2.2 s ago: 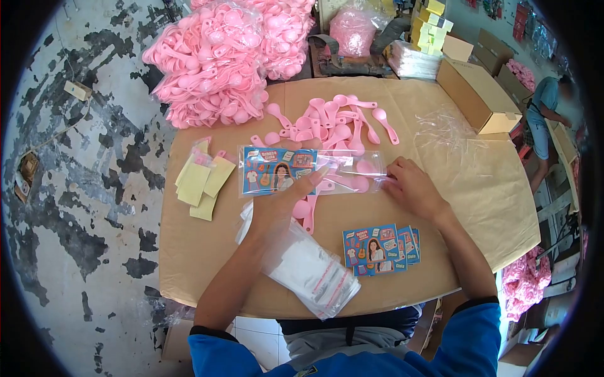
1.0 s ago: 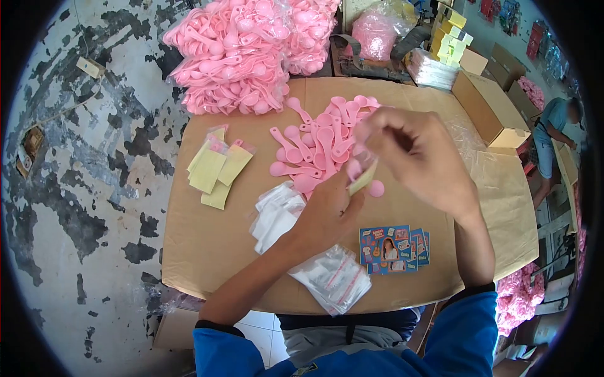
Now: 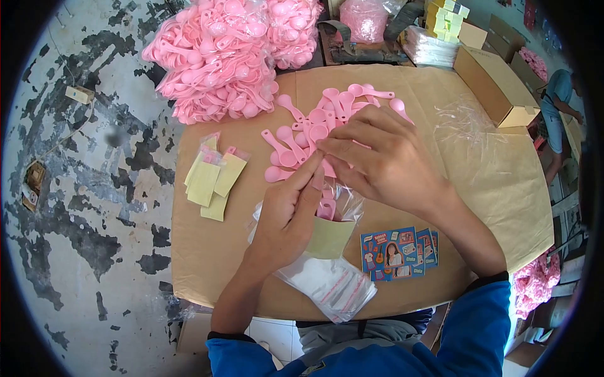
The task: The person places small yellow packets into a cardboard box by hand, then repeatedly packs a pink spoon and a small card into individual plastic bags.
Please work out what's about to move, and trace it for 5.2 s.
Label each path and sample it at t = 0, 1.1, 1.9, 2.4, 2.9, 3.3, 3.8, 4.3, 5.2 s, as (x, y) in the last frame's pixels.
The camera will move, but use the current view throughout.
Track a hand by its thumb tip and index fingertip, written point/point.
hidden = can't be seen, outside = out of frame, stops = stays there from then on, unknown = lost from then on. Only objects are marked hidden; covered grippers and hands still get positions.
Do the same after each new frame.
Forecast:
clear bag packed with card and pink spoon: (330, 219) (328, 206) (326, 203) (334, 205) (325, 212) (341, 206) (340, 205) (287, 176) (219, 213)
left hand: (317, 179)/(318, 147) (303, 157)/(320, 152) (301, 158)/(318, 144) (309, 165)/(320, 151) (292, 178)/(304, 179) (311, 188)/(296, 181) (327, 191)/(320, 156) (269, 162)/(268, 139) (312, 284)/(314, 269)
right hand: (335, 164)/(332, 146) (470, 103)/(464, 97) (331, 177)/(318, 158) (344, 160)/(329, 150) (370, 174)/(352, 181) (372, 154)/(356, 157) (337, 185)/(338, 174) (327, 194)/(329, 187) (349, 207)/(350, 206)

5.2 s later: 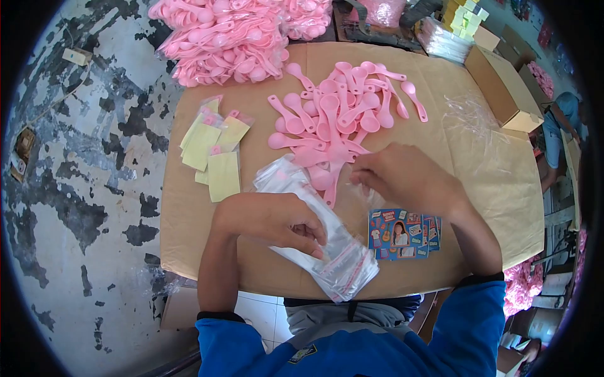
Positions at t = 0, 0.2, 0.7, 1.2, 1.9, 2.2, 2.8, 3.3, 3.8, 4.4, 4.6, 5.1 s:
clear plastic bag: (316, 231) (339, 168) (300, 142) (293, 129) (287, 131) (302, 133) (306, 138) (324, 161) (288, 121) (293, 120) (308, 128) (391, 110)
blue picture card: (394, 230) (394, 230) (393, 228) (384, 157) (342, 138) (329, 140) (314, 139) (296, 161) (239, 130) (249, 128) (260, 132) (341, 111)
pink plastic spoon: (413, 98) (413, 98) (413, 98) (413, 98) (413, 98) (413, 98) (413, 98) (413, 98) (421, 107) (412, 91) (364, 130) (417, 119)
left hand: (318, 258)/(319, 243) (347, 216)/(351, 207) (310, 119)/(320, 111) (298, 118)/(306, 104) (303, 118)/(317, 108) (319, 128)/(332, 126) (295, 120)/(314, 98) (351, 177)/(337, 149) (298, 122)/(268, 94) (291, 122)/(269, 91) (300, 131)/(280, 95) (282, 114)/(291, 95)
right hand: (363, 178)/(363, 177) (378, 164)/(370, 163) (399, 224)/(403, 205) (395, 159)/(393, 158) (357, 143)/(350, 138) (352, 151)/(346, 146) (340, 146)/(334, 146) (347, 150)/(344, 156) (411, 90)/(409, 93) (439, 94)/(433, 96) (402, 121)/(386, 125) (437, 115)/(428, 107)

